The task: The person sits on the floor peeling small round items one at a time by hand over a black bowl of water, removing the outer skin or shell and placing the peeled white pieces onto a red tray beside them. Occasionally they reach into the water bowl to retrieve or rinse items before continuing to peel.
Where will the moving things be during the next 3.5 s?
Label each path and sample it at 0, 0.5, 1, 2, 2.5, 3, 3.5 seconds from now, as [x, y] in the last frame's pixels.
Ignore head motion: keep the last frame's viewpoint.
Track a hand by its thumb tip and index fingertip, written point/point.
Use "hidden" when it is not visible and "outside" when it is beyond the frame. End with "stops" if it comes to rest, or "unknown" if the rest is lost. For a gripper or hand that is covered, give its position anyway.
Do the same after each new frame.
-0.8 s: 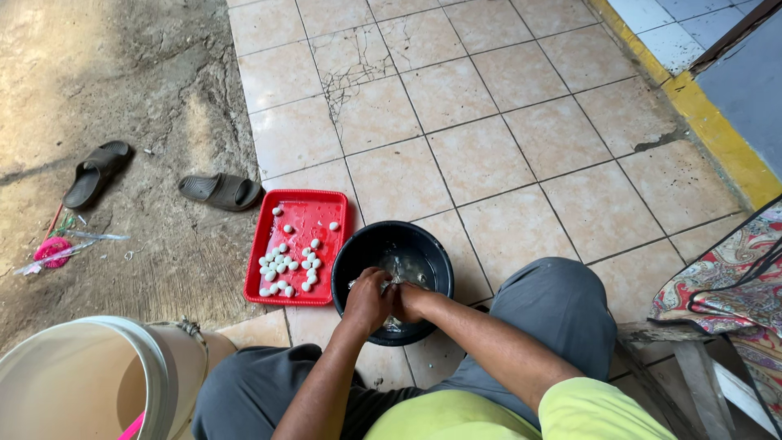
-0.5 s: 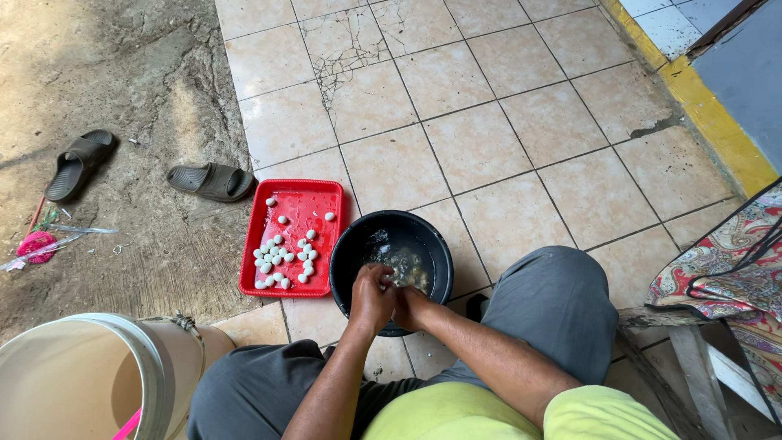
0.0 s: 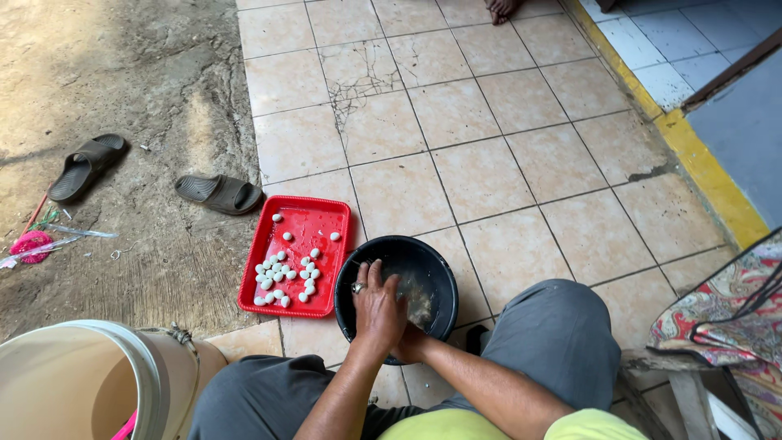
left hand: [401, 299]/[396, 277] [417, 302]/[410, 285] [416, 298]/[418, 288] [413, 297]/[418, 293] [385, 282]/[386, 273] [382, 279]/[380, 266] [386, 286]/[385, 275]
right hand: [373, 338]/[361, 314] [366, 352]/[359, 335] [366, 326]/[360, 310] [359, 339]/[357, 322] [387, 285]/[383, 280] [391, 273]/[389, 268] [398, 277]/[390, 272]

